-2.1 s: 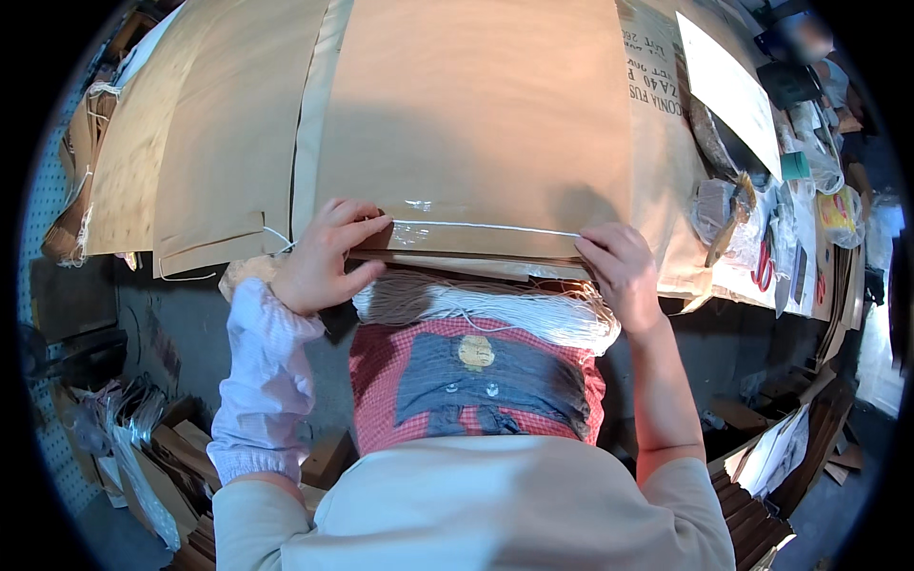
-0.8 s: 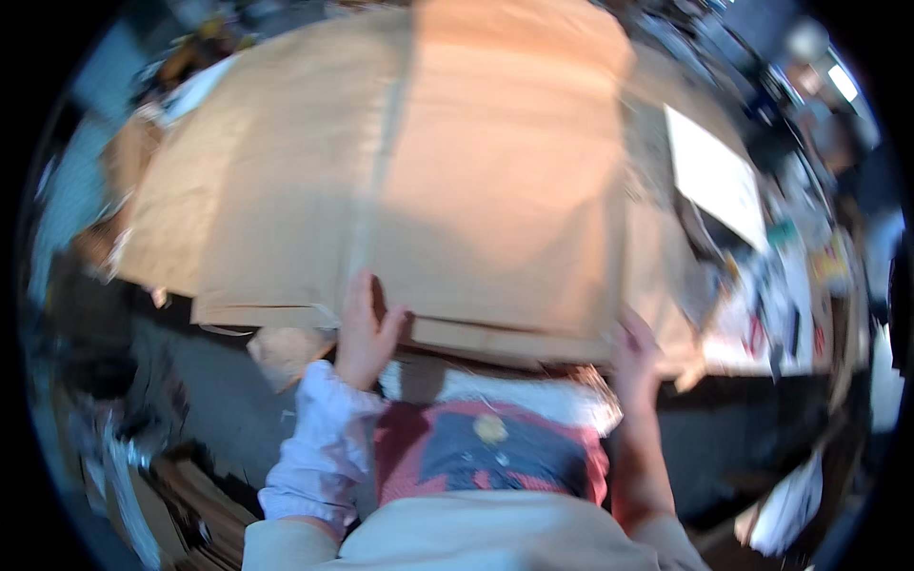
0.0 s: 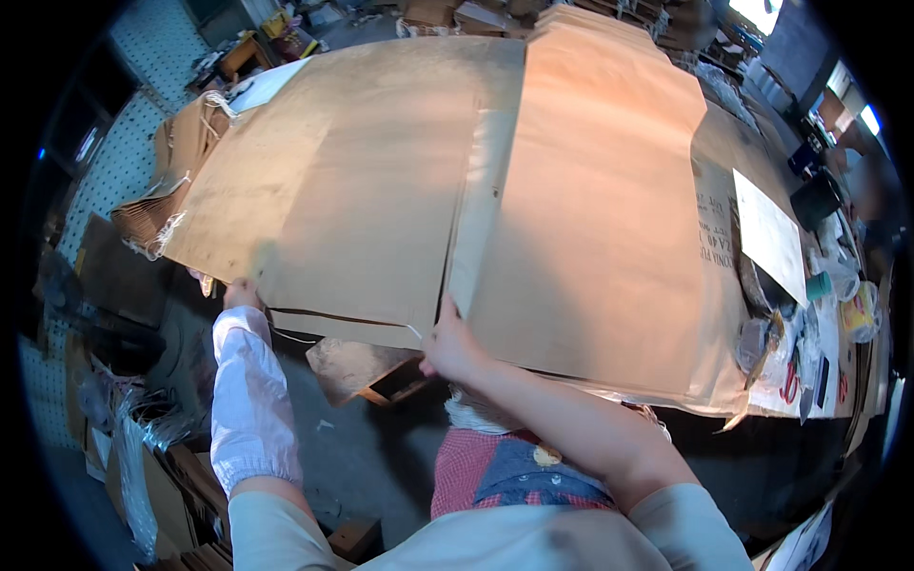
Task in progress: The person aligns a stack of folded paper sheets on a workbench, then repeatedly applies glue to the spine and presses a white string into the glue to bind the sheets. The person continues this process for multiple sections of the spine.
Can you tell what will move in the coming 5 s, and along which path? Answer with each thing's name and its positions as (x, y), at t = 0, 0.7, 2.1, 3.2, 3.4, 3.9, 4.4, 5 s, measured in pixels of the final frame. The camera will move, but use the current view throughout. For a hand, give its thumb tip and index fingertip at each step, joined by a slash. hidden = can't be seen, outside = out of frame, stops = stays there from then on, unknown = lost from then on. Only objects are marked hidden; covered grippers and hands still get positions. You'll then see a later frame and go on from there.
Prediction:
wooden-handled glue brush: (764, 351) (775, 356) (638, 378) (690, 355) (717, 358) (778, 371) stops
brown paper bag: (378, 200) (396, 207) stops
brown paper bag: (597, 214) (597, 214) (597, 214) (597, 214) (597, 214) (597, 214) (597, 214) (598, 270)
white string: hidden hidden hidden hidden hidden (578, 452) (596, 348) (602, 354)
left hand: (253, 274)/(247, 276) (552, 380)/(561, 360) (485, 409)/(488, 398) (479, 384)/(482, 382) (477, 381)/(477, 381) (521, 439)/(516, 437) (485, 328)/(485, 323) (507, 352)/(520, 337)
right hand: (431, 341)/(435, 316) (755, 386)/(764, 362) (639, 389)/(645, 367) (681, 351)/(687, 360) (728, 349)/(725, 350) (655, 449)/(651, 428) (678, 367)/(680, 364) (674, 372)/(681, 368)

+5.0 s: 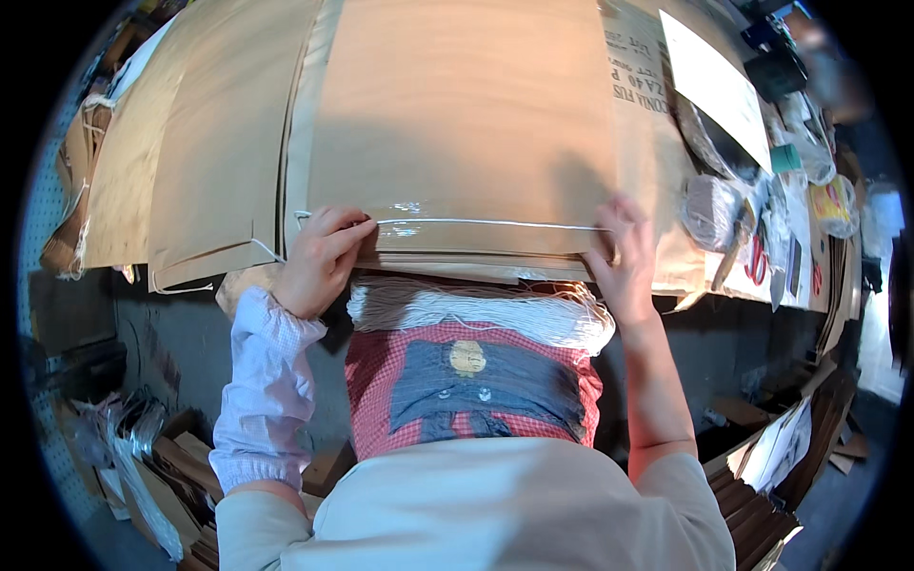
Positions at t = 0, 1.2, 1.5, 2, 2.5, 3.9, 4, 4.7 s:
wooden-handled glue brush: (738, 237) (738, 237) (738, 237) (738, 237) (738, 237) (469, 213) (535, 230) (520, 235)
brown paper bag: (464, 121) (469, 91) (469, 77) (214, 118) (232, 129) stops
white string: hidden hidden hidden hidden hidden (412, 288) (413, 289) (391, 289)
left hand: (360, 242)/(370, 221) (364, 227)/(322, 187) (340, 221)/(329, 230) (144, 251)/(150, 254) (216, 275)/(210, 267) (372, 291)/(368, 281) (368, 293)/(363, 285) (353, 288)/(347, 289)
right hand: (590, 236)/(598, 231) (584, 223)/(612, 196) (626, 237)/(625, 211) (309, 209)/(312, 174) (656, 267)/(645, 243) (455, 200)/(464, 211) (550, 195)/(557, 209) (498, 224)/(500, 232)

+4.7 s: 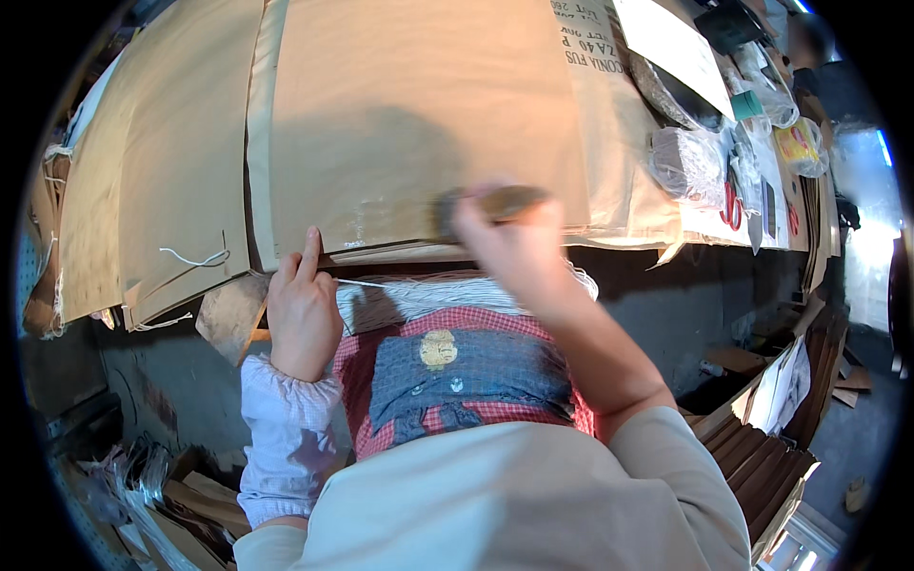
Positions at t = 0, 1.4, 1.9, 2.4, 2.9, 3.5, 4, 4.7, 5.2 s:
wooden-handled glue brush: (488, 208) (705, 174) stops
brown paper bag: (426, 114) (426, 114) (426, 114) (426, 114) (415, 108) (422, 107) (406, 61) (150, 150) (173, 149)
white string: (364, 284) (442, 206) (455, 206) (458, 210) (434, 212) hidden hidden hidden hidden
left hand: (326, 289)/(320, 291) (309, 227)/(309, 222) (304, 237)/(310, 222) (319, 249)/(338, 224) (330, 252)/(333, 222) (402, 262)/(344, 188) (299, 226)/(246, 205) (120, 293)/(128, 295) (124, 294)/(130, 292)
right hand: (465, 201)/(468, 209) (565, 205)/(570, 202) (574, 217)/(591, 209) (568, 224)/(596, 218) (551, 207)/(549, 200) (471, 233)/(518, 166) (585, 206)/(591, 175) (265, 227)/(264, 219) (405, 298)/(395, 284)

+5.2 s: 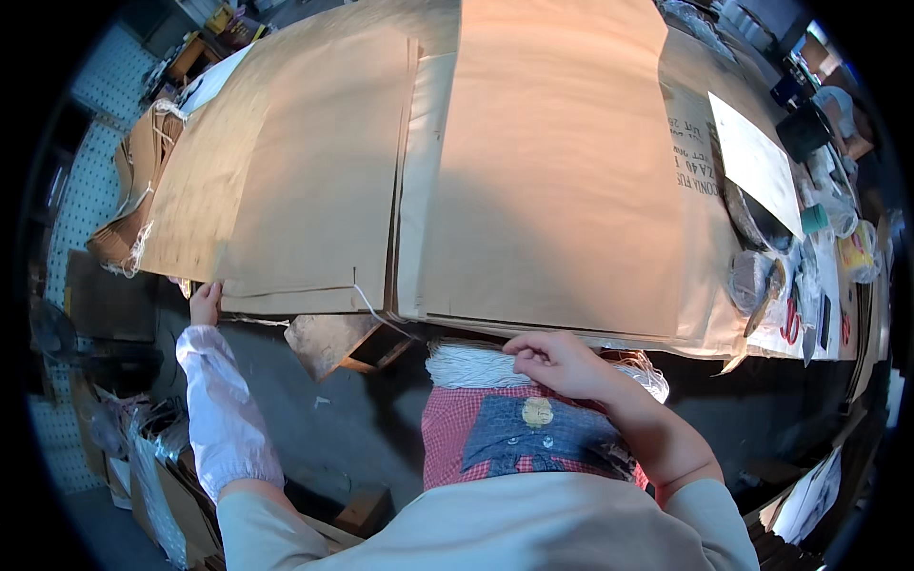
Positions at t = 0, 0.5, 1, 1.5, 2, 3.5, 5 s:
wooden-handled glue brush: (767, 297) (767, 297) (810, 249) (795, 232) (630, 321) (769, 301) (763, 306)
brown paper bag: (317, 171) (343, 179) stops
brown paper bag: (557, 164) (557, 164) (557, 164) (557, 164) (557, 164) (557, 164) (576, 215)
white string: hidden hidden hidden hidden hidden (468, 361) (582, 304)
left hand: (214, 279)/(220, 280) (239, 259)/(221, 264) (509, 327)/(515, 303) (482, 383)/(488, 372) (446, 379)/(452, 365) (461, 374)/(458, 373) (447, 307)/(475, 291)
right hand: (515, 369)/(506, 355) (751, 317)/(748, 300) (798, 246)/(797, 255) (785, 221)/(785, 239) (640, 339)/(645, 310) (765, 320)/(763, 301) (661, 323)/(684, 321)

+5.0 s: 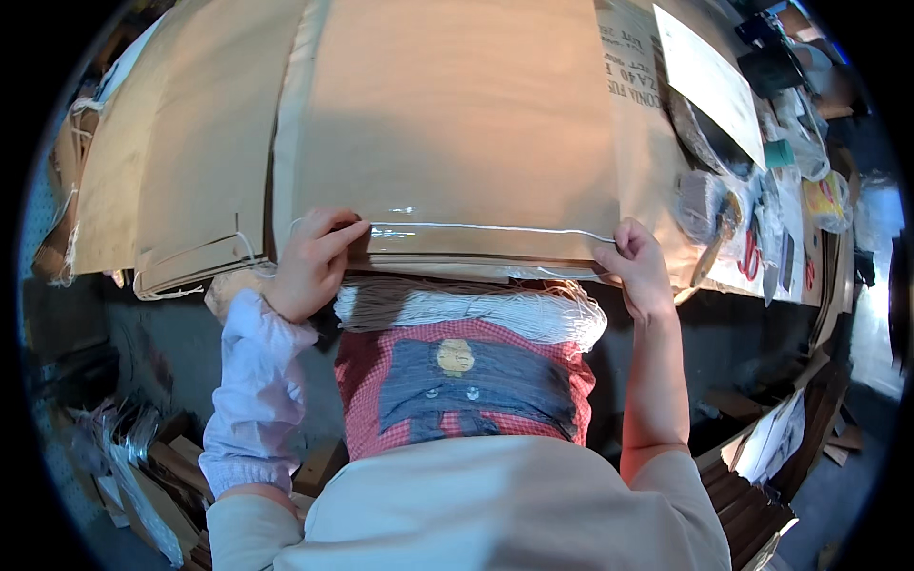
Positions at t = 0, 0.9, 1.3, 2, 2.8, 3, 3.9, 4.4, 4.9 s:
wooden-handled glue brush: (720, 236) (720, 236) (720, 236) (720, 236) (720, 236) (718, 236) (428, 223) (583, 223) (424, 235)
brown paper bag: (457, 121) (448, 119) (462, 107) (280, 88) (199, 162) stops
white string: hidden hidden hidden hidden hidden hidden hidden (400, 286) (378, 289)
left hand: (333, 247)/(359, 224) (334, 208)/(319, 201) (372, 247)/(322, 197) (181, 263)/(184, 268) (222, 290)/(218, 283) (401, 342)/(401, 333) (352, 333)/(351, 321) (353, 287)/(347, 275) (339, 290)/(338, 290)
right hand: (591, 247)/(620, 245) (573, 202)/(591, 187) (568, 234)/(616, 200) (427, 220)/(419, 202) (712, 258)/(706, 218) (730, 256)/(723, 217) (412, 211)/(419, 211) (573, 204)/(585, 224) (419, 232)/(428, 235)

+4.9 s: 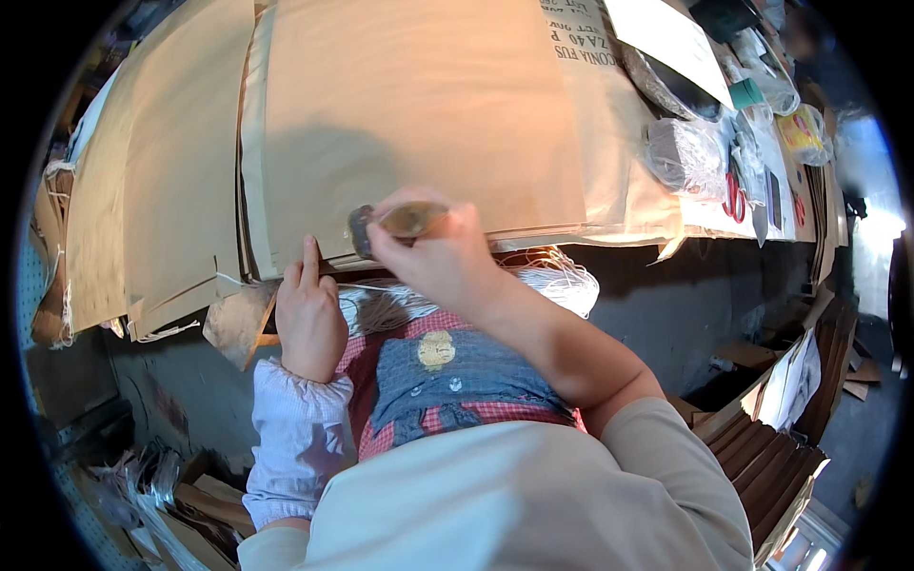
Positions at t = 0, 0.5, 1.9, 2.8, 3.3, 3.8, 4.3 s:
wooden-handled glue brush: (396, 224) (608, 156) (695, 163) stops
brown paper bag: (421, 114) (421, 114) (421, 114) (404, 112) (407, 106) (419, 84) (316, 86)
white string: (364, 288) (376, 288) (440, 211) (541, 195) hidden hidden hidden
left hand: (326, 296)/(324, 295) (334, 294)/(331, 295) (309, 252)/(312, 233) (325, 222)/(313, 227) (414, 275)/(393, 199) (315, 238)/(284, 204) (222, 268)/(225, 264)
right hand: (391, 222)/(401, 224) (626, 153)/(620, 140) (561, 216)/(587, 209) (537, 184)/(551, 185) (520, 235)/(506, 192) (556, 205)/(595, 168) (513, 200)/(506, 187)

